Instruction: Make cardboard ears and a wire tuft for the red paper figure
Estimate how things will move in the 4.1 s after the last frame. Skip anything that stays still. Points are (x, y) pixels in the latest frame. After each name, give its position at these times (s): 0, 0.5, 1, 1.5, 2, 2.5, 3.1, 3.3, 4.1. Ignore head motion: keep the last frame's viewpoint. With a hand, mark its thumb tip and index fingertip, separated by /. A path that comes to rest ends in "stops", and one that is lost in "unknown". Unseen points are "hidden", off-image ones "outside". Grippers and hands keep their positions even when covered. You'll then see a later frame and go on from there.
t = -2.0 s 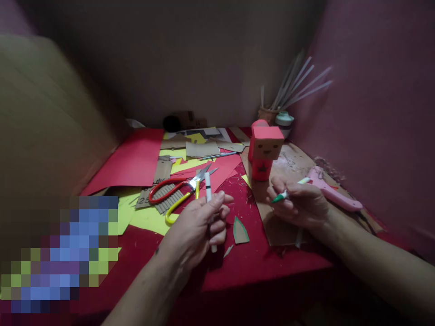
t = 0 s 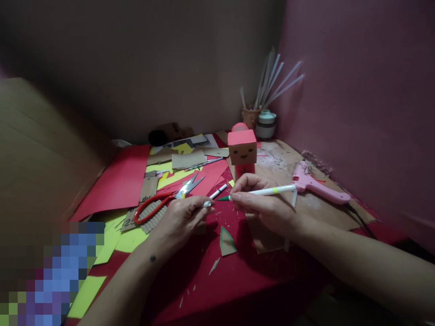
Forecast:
green-edged cardboard ear: (227, 242) (227, 242) (227, 242) (227, 242) (227, 242) (227, 242) (227, 242) (227, 242) (215, 218)
white marker with yellow band: (258, 193) (250, 202) (248, 204) (235, 199) (229, 188) stops
white marker with pink band: (213, 196) (213, 196) (213, 196) (208, 196) (221, 198) (224, 222) (238, 223) (256, 268) (224, 219)
white marker cap: (223, 187) (223, 187) (223, 187) (218, 186) (237, 172) (200, 197) (209, 203) (170, 186) (212, 196)
white marker cap: (207, 205) (216, 211) (213, 204) (225, 180) stops
left hand: (211, 207)/(213, 215) (219, 213)/(223, 221) (218, 218)/(219, 213) (198, 202)/(198, 207) (219, 207)/(218, 195) (208, 192)/(208, 201) (215, 193)/(210, 211) (194, 187)/(187, 190) (204, 201)/(208, 203)
right hand: (231, 196)/(236, 197) (221, 209)/(227, 207) (222, 212)/(224, 212) (235, 197)/(222, 193) (212, 197)/(219, 206) (213, 214)/(230, 230) (224, 214)/(240, 234) (234, 240)/(251, 252) (217, 223)/(220, 219)

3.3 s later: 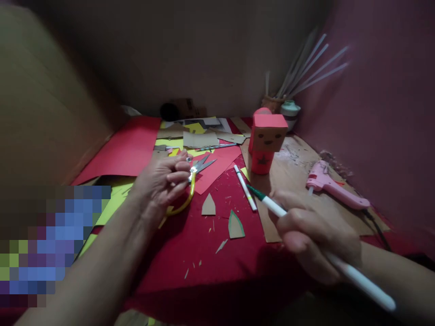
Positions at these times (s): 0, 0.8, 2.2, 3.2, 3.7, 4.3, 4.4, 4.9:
green-edged cardboard ear: (235, 225) (225, 200) (228, 203) stops
white marker with pink band: (319, 247) (245, 199) (261, 196) (257, 199) (258, 203) (256, 196) stops
white marker cap: (185, 159) (223, 178) (227, 175) stops
left hand: (212, 164)/(204, 166) (217, 181)/(220, 184) (224, 197)/(227, 196) (225, 200)/(227, 198) stops
right hand: (260, 219)/(274, 235) (228, 204)/(232, 201) (235, 203)/(235, 204) (233, 207)/(232, 207) (235, 210)/(233, 210) (233, 204)/(233, 205) stops

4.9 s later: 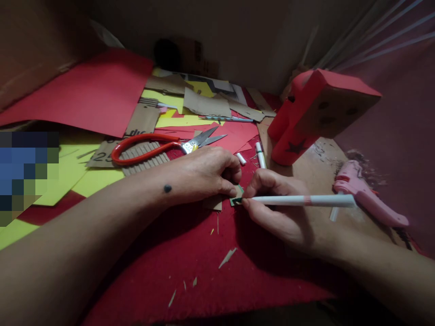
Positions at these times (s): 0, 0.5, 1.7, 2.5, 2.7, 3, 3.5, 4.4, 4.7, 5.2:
white marker with pink band: (296, 200) (296, 200) (292, 196) (292, 194) (296, 197) (293, 195) (300, 193) (304, 187) (303, 192) (302, 194)
left hand: (238, 192)/(236, 188) (238, 193)/(237, 188) (230, 185)/(237, 189) stops
right hand: (249, 202)/(249, 204) (250, 203)/(251, 204) (246, 199)/(248, 200) (247, 194)/(250, 197) (249, 200)/(250, 202) (248, 193)/(251, 198) (252, 196)/(254, 199) (253, 191)/(258, 196) (253, 195)/(256, 199) (253, 200)/(256, 201)

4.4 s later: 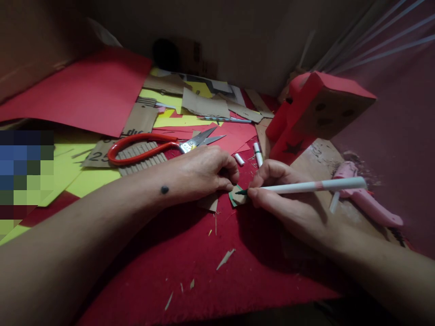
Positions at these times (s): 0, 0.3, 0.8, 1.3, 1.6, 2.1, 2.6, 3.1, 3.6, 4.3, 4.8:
white marker with pink band: (302, 187) (300, 192) (299, 195) (293, 196) (297, 191) (294, 192) (289, 192) (287, 191) (285, 189) (282, 187) (306, 184)
left hand: (230, 186)/(234, 188) (230, 186)/(234, 188) (229, 186)/(234, 188) (230, 185)/(235, 187) (230, 184)/(235, 187) (227, 184)/(235, 188) (228, 185)/(236, 189) (227, 180)/(236, 180) (232, 192)/(234, 182) (232, 193)/(232, 184) (236, 195)/(234, 184)
right hand: (251, 192)/(256, 196) (251, 196)/(254, 199) (251, 201)/(254, 202) (246, 198)/(249, 201) (248, 195)/(253, 197) (246, 192)/(250, 193) (243, 191)/(246, 192) (243, 190)/(246, 191) (243, 189)/(246, 191) (240, 185)/(245, 185) (251, 180)/(257, 182)

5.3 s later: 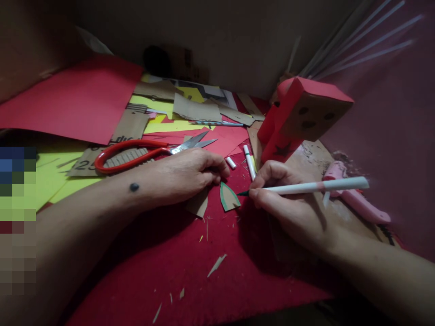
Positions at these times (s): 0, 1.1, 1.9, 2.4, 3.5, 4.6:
white marker with pink band: (304, 188) (290, 211) (298, 202) (293, 202) (299, 195) (277, 214)
left hand: (219, 178)/(228, 185) (220, 196)/(227, 188) (224, 198)/(227, 190) (227, 197)/(227, 189) (220, 191)/(227, 188) (209, 196)/(208, 188)
right hand: (253, 193)/(261, 196) (243, 210)/(243, 214) (246, 212)/(247, 214) (245, 211)/(245, 213) (247, 200)/(255, 205) (242, 201)/(231, 193)

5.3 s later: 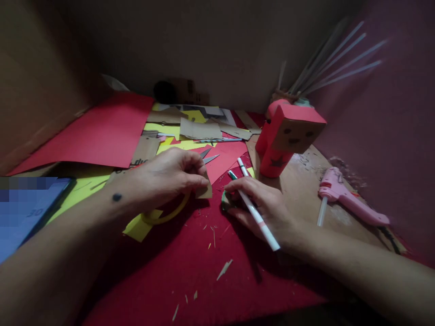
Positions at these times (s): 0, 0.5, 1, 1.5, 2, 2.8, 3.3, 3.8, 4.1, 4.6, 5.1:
green-edged cardboard ear: (225, 202) hidden hidden hidden hidden (208, 194) stops
plain cardboard ear: (205, 189) (220, 205) (230, 209) (229, 206) (230, 207) (231, 196) stops
white marker with pink band: (254, 211) (266, 197) (292, 194) (288, 196) (279, 198) (276, 192) (271, 192) (265, 192) stops
left hand: (209, 185)/(205, 185) (227, 194)/(218, 195) (230, 199)/(219, 206) (227, 195)/(227, 197) (227, 203)/(225, 205) (222, 223)/(235, 204) (228, 229)/(238, 207) (232, 229)/(239, 206) stops
right hand: (231, 207)/(226, 196) (238, 203)/(234, 187) (256, 175)/(252, 178) (253, 187)/(252, 181) (246, 193)/(249, 191) (247, 190)/(247, 192) (243, 192)/(242, 191) (239, 193)/(240, 192) stops

